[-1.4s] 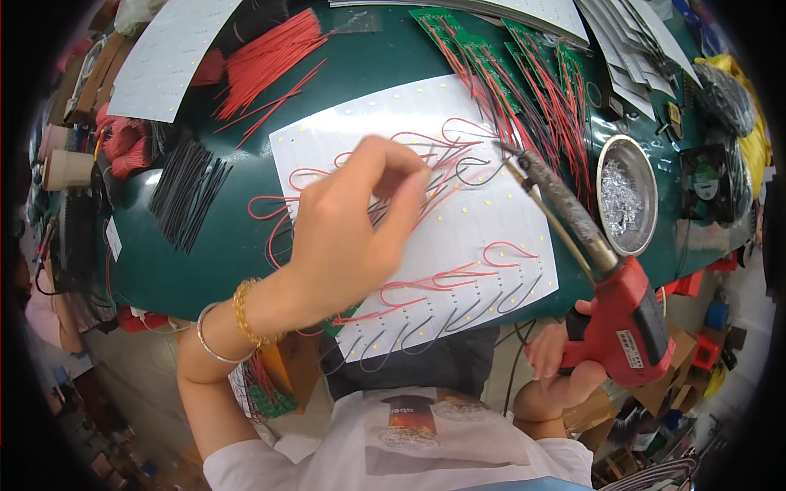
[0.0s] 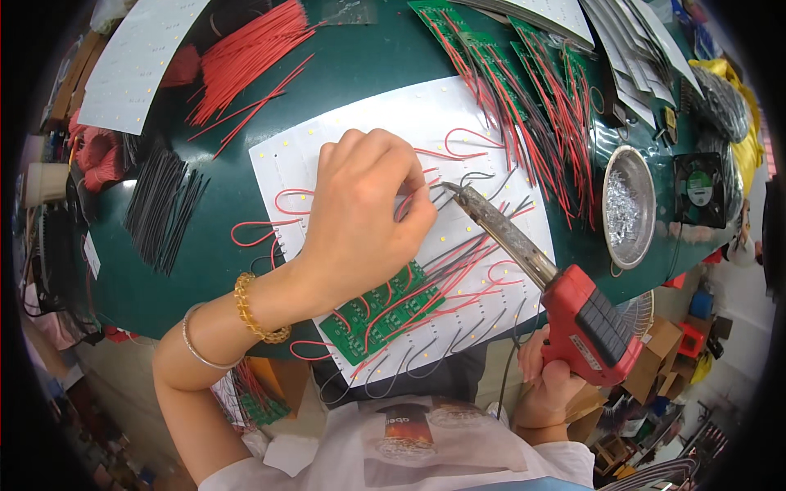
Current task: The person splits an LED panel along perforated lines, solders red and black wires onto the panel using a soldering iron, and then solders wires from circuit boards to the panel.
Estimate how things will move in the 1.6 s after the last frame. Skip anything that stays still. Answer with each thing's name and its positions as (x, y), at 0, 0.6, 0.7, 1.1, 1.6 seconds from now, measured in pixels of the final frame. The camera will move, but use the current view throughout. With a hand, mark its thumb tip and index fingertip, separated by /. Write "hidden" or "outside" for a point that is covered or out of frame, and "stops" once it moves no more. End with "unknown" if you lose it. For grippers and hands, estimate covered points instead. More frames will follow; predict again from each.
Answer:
red soldering gun: (572, 307) (579, 297) (572, 295) (596, 307) (619, 328)
left hand: (412, 194)/(409, 193) (410, 191)/(411, 188) (410, 190)/(411, 187) (411, 187)/(409, 185) (413, 258)/(425, 245)
right hand: (543, 373)/(545, 317) (565, 371)/(550, 304) (572, 369)/(555, 306) (575, 375)/(554, 301) (599, 384)/(581, 311)

